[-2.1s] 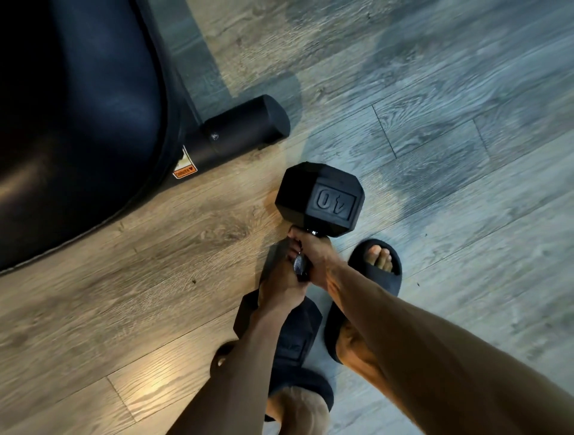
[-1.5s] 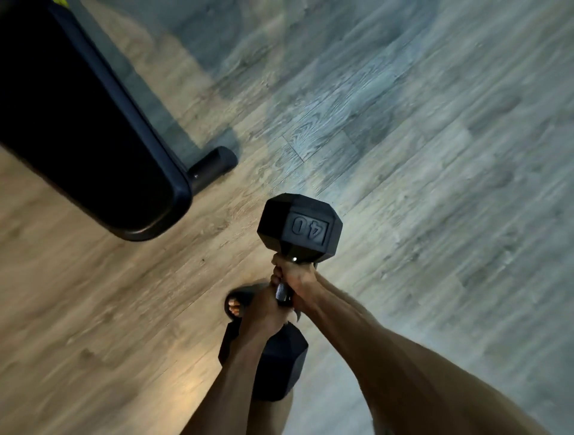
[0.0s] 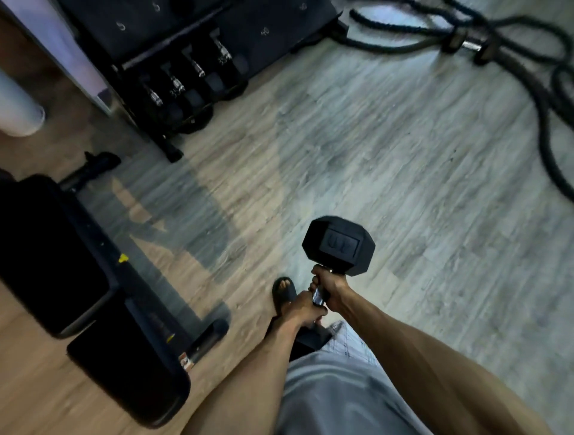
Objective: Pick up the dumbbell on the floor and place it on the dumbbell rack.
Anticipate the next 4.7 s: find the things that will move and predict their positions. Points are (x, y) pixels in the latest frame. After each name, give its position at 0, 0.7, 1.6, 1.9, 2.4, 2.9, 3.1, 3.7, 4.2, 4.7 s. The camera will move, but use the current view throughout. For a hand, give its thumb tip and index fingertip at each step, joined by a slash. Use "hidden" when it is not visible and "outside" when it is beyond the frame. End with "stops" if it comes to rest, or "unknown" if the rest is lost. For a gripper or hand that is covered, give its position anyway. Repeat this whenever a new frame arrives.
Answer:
black 40 lb hex dumbbell: (320, 292) (368, 92) outside outside outside outside (302, 10) (280, 19) (276, 19) (270, 17)
left hand: (323, 306)/(320, 305) (359, 146)/(356, 148) (345, 15)/(342, 22) outside/(336, 2) (329, 3)/(326, 10) (314, 34)/(313, 35) (308, 40)/(307, 41) (282, 27)/(281, 30) (277, 26)/(277, 28) (274, 21)/(272, 24)
right hand: (312, 267)/(318, 267) (349, 128)/(356, 125) (335, 6)/(339, 1) outside outside (300, 28)/(303, 25) (294, 36)/(296, 35) (270, 21)/(270, 22) (267, 21)/(268, 21) (260, 18)/(260, 21)

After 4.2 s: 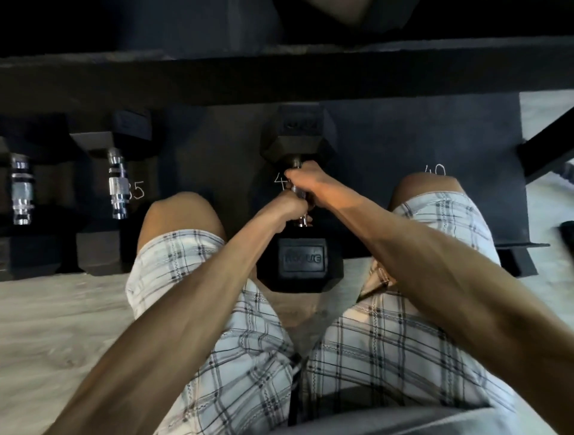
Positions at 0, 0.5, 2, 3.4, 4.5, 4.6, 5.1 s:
black 40 lb hex dumbbell: (300, 193) (295, 173) (291, 171) (293, 192) stops
left hand: (307, 200)/(311, 201) (310, 180)/(309, 181) (302, 147)/(297, 163) outside/(555, 378) unknown
right hand: (289, 174)/(287, 178) (281, 155)/(279, 158) (329, 203)/(317, 215) outside unknown

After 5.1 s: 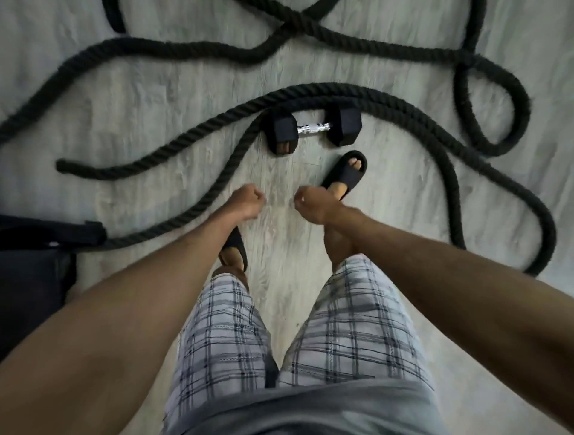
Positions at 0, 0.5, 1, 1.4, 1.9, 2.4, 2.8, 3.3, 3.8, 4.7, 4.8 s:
black 40 lb hex dumbbell: (313, 129) (313, 129) (311, 127) (317, 138) (310, 175) (256, 266) (202, 311) (111, 347) (30, 382) outside outside
left hand: (263, 195)/(265, 198) (290, 138)/(276, 156) (272, 127)/(281, 137) (275, 137)/(283, 149) (255, 228)/(266, 211) (265, 328)/(254, 319) (239, 363)/(228, 357) (147, 399)/(141, 388) (65, 424)/(59, 417) outside outside
right hand: (297, 201)/(297, 203) (318, 148)/(315, 130) (306, 135)/(309, 132) (316, 145)/(316, 143) (310, 187)/(309, 178) (265, 269)/(255, 260) (218, 308)/(211, 301) (129, 344)/(127, 334) (63, 362)/(54, 360) (4, 337)/(1, 340) outside

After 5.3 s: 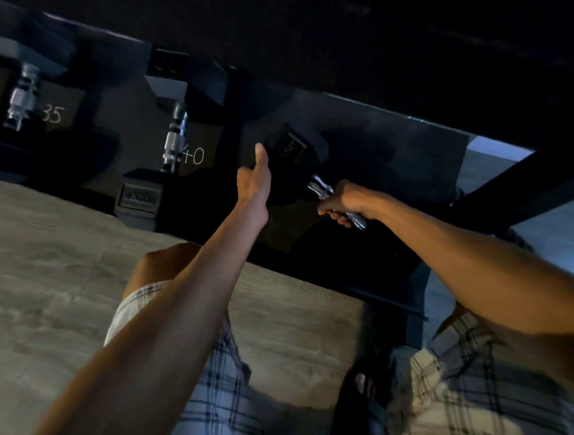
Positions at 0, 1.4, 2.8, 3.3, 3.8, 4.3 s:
black 40 lb hex dumbbell: (175, 139) (175, 139) (175, 139) (175, 139) (175, 139) (156, 138)
black 40 lb hex dumbbell: (337, 203) (337, 201) (344, 193) (337, 200) stops
left hand: (265, 144)/(257, 169) (336, 185)/(340, 193) (363, 174)/(358, 187) (249, 209)/(248, 212) (142, 228)/(141, 188) (153, 228)/(140, 169)
right hand: (320, 212)/(328, 214) (338, 220)/(340, 210) (330, 202)/(329, 196) (304, 216)/(300, 234) (188, 208)/(200, 214) (154, 145)/(173, 152)

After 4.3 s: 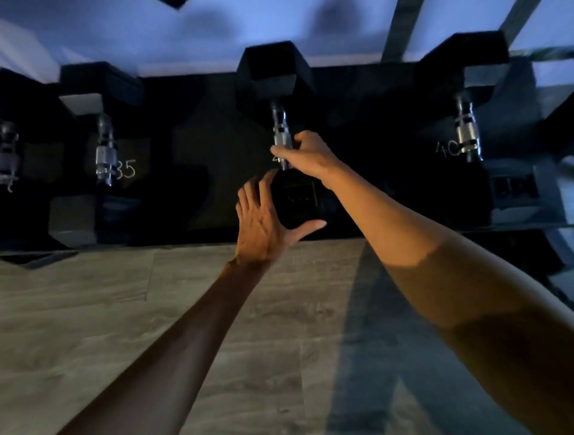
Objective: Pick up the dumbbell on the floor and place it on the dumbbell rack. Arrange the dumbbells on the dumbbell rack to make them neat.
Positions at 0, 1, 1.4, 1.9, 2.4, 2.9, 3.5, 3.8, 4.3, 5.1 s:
black 40 lb hex dumbbell: (282, 136) (294, 127) (350, 34) (350, 34) (350, 34) hidden hidden hidden hidden hidden
left hand: (325, 221)/(274, 174) (310, 213)/(282, 174) (531, 161)/(410, 192) unknown
right hand: (276, 147)/(288, 152) (304, 164)/(313, 172) outside unknown

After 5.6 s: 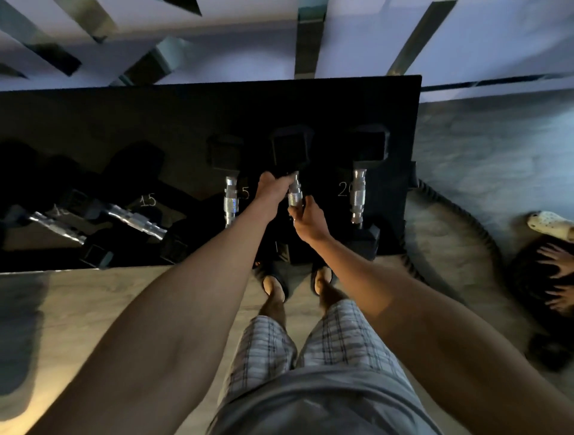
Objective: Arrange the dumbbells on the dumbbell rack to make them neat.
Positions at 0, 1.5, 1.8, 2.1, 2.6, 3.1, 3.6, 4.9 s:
black 15 lb hex dumbbell: (231, 200) (231, 200) (231, 200) (230, 203) (232, 201) (234, 193) (229, 199) (243, 203)
left hand: (301, 175)/(285, 182) (296, 180)/(281, 178) (247, 200)/(251, 203) (229, 219)/(220, 216) (232, 218)/(224, 212) (238, 209)/(231, 205) (234, 205)/(223, 200) (371, 170)/(369, 174)
right hand: (291, 208)/(297, 206) (295, 204)/(298, 204) (282, 195)/(278, 199) (235, 195)/(237, 201) (226, 190)/(232, 188) (228, 180)/(234, 180) (239, 195)/(245, 193) (355, 207)/(361, 203)

